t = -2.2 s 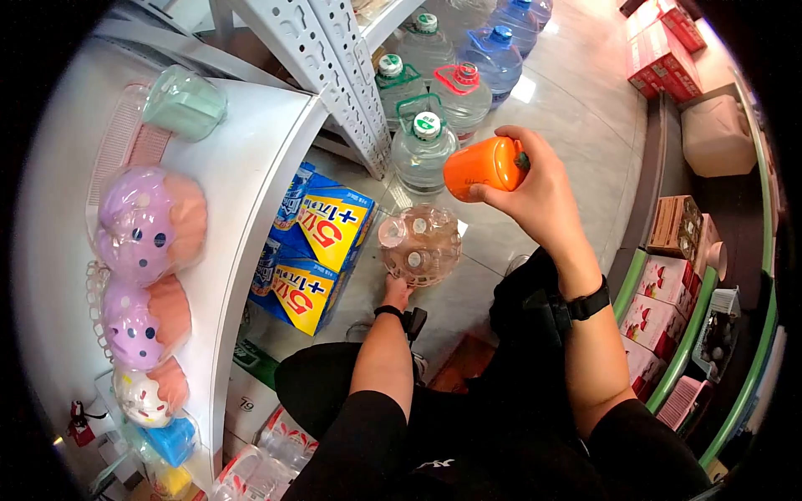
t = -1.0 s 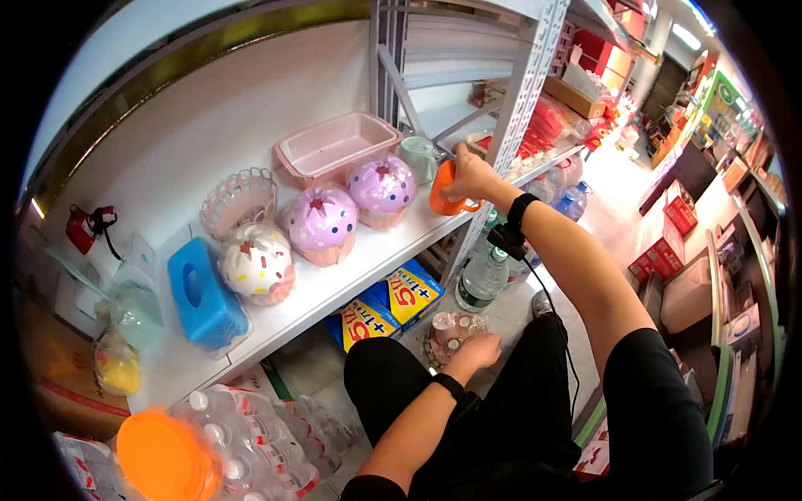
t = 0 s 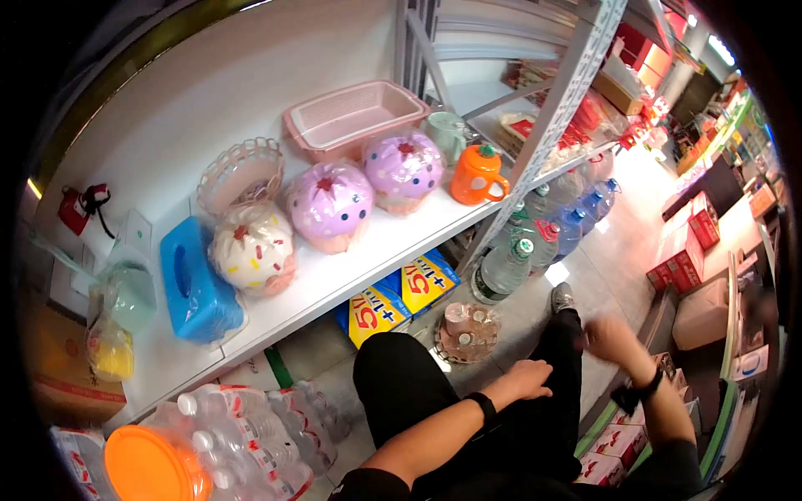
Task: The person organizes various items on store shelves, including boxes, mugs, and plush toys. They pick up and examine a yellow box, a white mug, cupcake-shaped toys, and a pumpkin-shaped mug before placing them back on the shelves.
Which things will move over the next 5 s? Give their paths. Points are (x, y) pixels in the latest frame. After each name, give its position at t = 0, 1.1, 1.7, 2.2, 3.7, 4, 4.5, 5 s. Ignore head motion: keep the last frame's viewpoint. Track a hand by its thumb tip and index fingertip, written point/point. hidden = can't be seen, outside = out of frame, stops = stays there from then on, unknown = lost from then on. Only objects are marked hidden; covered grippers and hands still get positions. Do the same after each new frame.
blue tissue box: (198, 283) (198, 283) (198, 283) (198, 283) (210, 303) (204, 279) (191, 297) (178, 320)
left hand: (549, 395)/(541, 382) (532, 437)/(533, 429) (440, 411)/(423, 414) (412, 465)/(401, 478) (209, 292)/(184, 266) (197, 257)/(162, 269) (182, 277)/(144, 287) (168, 302)/(135, 308)
right hand: (574, 339)/(587, 330) (579, 441)/(577, 437) (442, 375)/(452, 362) (426, 423)/(434, 406) (465, 343)/(463, 343) (458, 308)/(457, 305) (441, 301)/(441, 299) (443, 301)/(440, 297)

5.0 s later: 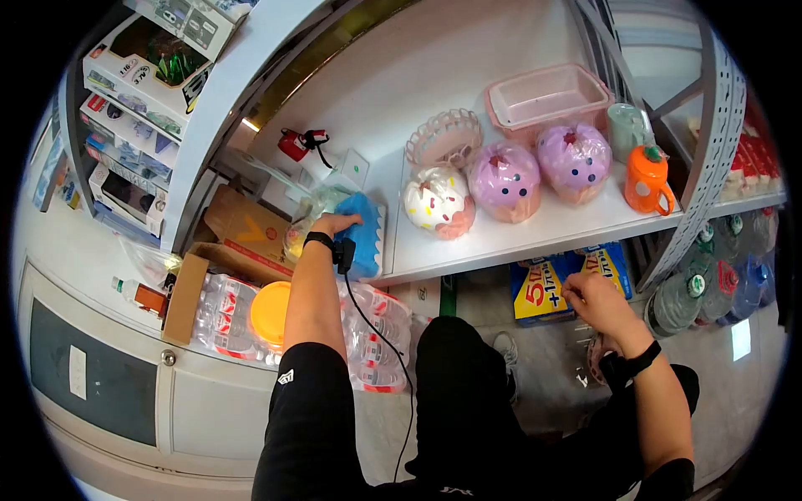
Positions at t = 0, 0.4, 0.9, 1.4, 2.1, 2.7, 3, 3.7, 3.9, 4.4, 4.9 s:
blue tissue box: (360, 234) (359, 228) (358, 232) (339, 233) stops
white sprinkled cupcake toy: (439, 202) (439, 202) (439, 202) (446, 205) (385, 222) stops
purple cupcake toy: (505, 182) (505, 182) (505, 182) (505, 182) (505, 182) (505, 182) (510, 180) (448, 190) (431, 201) (439, 202) (432, 203)
left hand: (362, 222)/(337, 220) (363, 216)/(330, 213) (368, 197)/(346, 198) (450, 221)/(438, 163) (386, 230)/(371, 186) (396, 218)/(369, 171) (506, 196)/(495, 135) (453, 206)/(441, 149) (437, 215)/(422, 160) (444, 217)/(428, 164) (532, 188)/(515, 120)
right hand: (569, 295)/(570, 292) (570, 295)/(570, 292) (572, 296)/(573, 294) (576, 299)/(580, 300) (581, 304)/(582, 304) (576, 302)/(578, 302) (579, 302)/(581, 303) (590, 304)/(591, 306) (582, 305)/(584, 306) (580, 305)/(584, 305) (574, 300)/(574, 298)

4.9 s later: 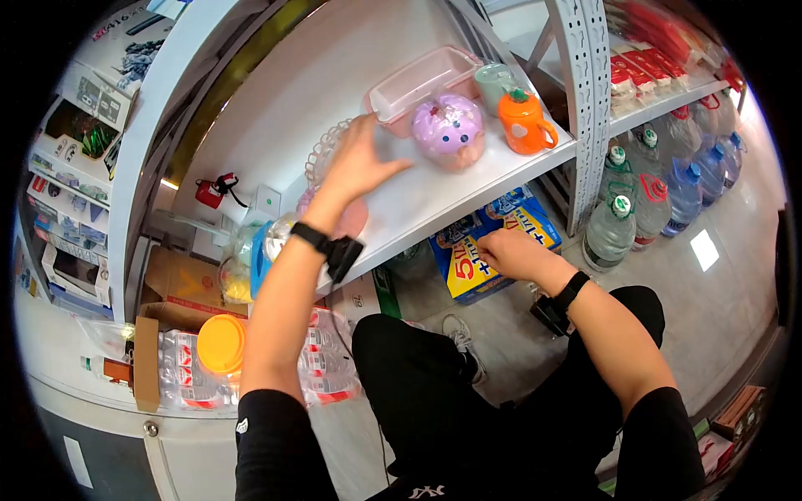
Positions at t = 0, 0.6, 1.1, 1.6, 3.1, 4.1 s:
purple cupcake toy: (449, 130) (452, 130) (422, 158) (382, 169) (377, 176) (377, 176)
left hand: (405, 165)/(375, 111) (457, 154)/(431, 97) (414, 176)/(359, 156) (390, 188)/(365, 192) (430, 214)/(396, 189) (576, 298)/(581, 270)
right hand: (484, 254)/(485, 253) (502, 217)/(495, 202) (433, 158)/(450, 130) (376, 152)/(397, 139) (549, 103)/(551, 86) (613, 203)/(617, 198)

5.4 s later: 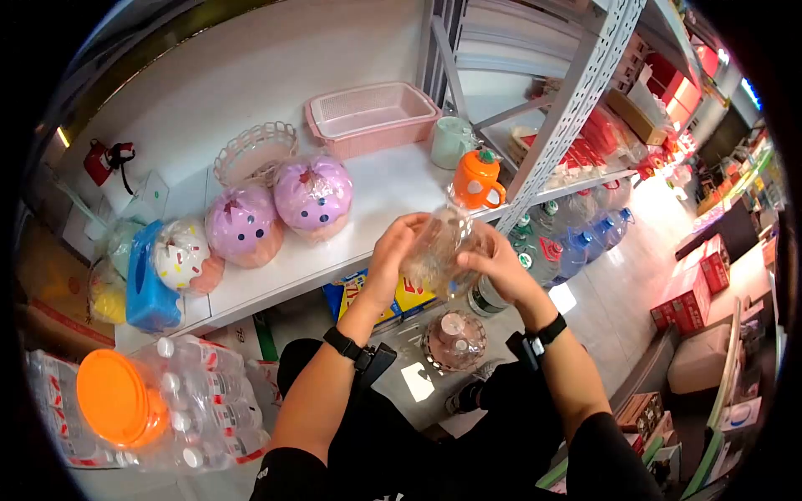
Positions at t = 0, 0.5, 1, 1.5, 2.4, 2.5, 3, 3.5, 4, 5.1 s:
amber translucent wrapped mug: (437, 252) (379, 154) (363, 161) stops
mint green wrapped mug: (451, 143) (451, 143) (451, 143) (445, 148) (418, 144) (412, 145) (400, 151) stops
left hand: (407, 225)/(428, 218) (410, 233)/(430, 243) (401, 226)/(419, 233) (406, 229)/(423, 235) (389, 191)/(398, 181) (382, 187)/(390, 181) (404, 196)/(365, 171) (401, 192)/(366, 169) (448, 273)/(448, 267) (446, 351)/(435, 336)
right hand: (457, 258)/(454, 222) (372, 159)/(395, 121) (360, 172)/(371, 138) (407, 134)/(423, 113) (401, 140)/(425, 117) (394, 145)/(418, 121) (386, 136)/(404, 123) (386, 134)/(404, 120) (467, 217)/(467, 225) (473, 353)/(476, 342)

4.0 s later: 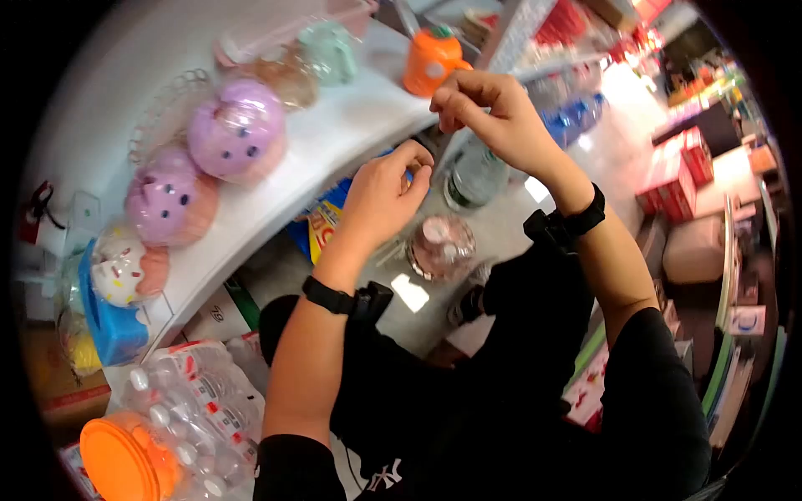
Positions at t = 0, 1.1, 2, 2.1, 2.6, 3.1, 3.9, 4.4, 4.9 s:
clear ribbed wrapped mug: hidden (449, 255) (489, 190) (510, 174) (437, 139) (426, 149) (434, 165) (435, 163) (427, 149)
left hand: (424, 176)/(422, 168) (435, 261)/(420, 246) (457, 176)/(465, 187) (470, 165)/(485, 169) (458, 184)/(413, 112) (453, 188)/(396, 127) (423, 165)/(401, 135) (421, 169)/(399, 137) (403, 138)/(409, 131)
right hand: (437, 97)/(438, 110) (465, 257)/(465, 245) (525, 201)/(519, 184) (554, 202)/(548, 183) (473, 166)/(469, 94) (442, 183)/(440, 124) (448, 175)/(437, 134) (454, 173)/(444, 135) (452, 177)/(461, 101)

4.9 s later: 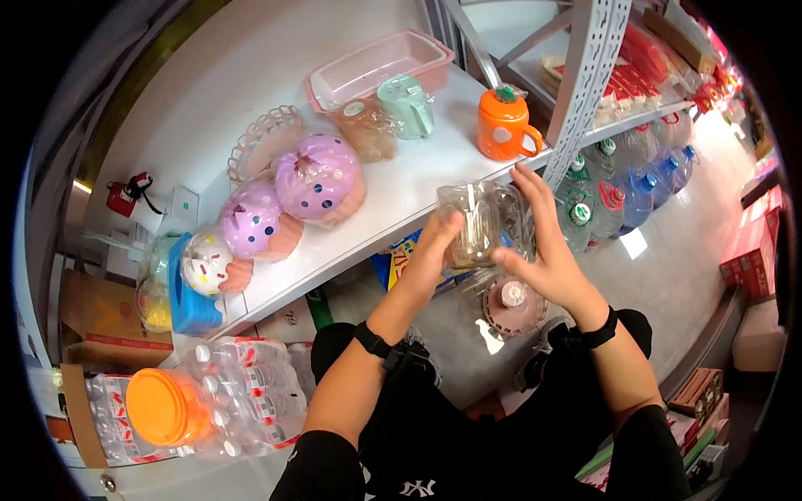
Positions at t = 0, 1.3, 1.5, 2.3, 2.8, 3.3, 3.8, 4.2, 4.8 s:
clear ribbed wrapped mug: (476, 224) (395, 161) (398, 155) (390, 155) stops
left hand: (456, 212)/(470, 200) (388, 194)/(377, 192) (393, 192)/(379, 186) (384, 206)/(359, 197) (407, 207)/(376, 184) (387, 207)/(357, 187) (399, 211)/(373, 189) (407, 210)/(376, 187) (410, 211)/(402, 196)
right hand: (490, 258)/(512, 179) (388, 162)/(411, 158) (394, 155)/(416, 151) (398, 161)/(412, 139) (397, 166)/(415, 143) (404, 163)/(420, 141) (401, 163)/(415, 143) (402, 163)/(412, 144) (476, 180)/(475, 170)

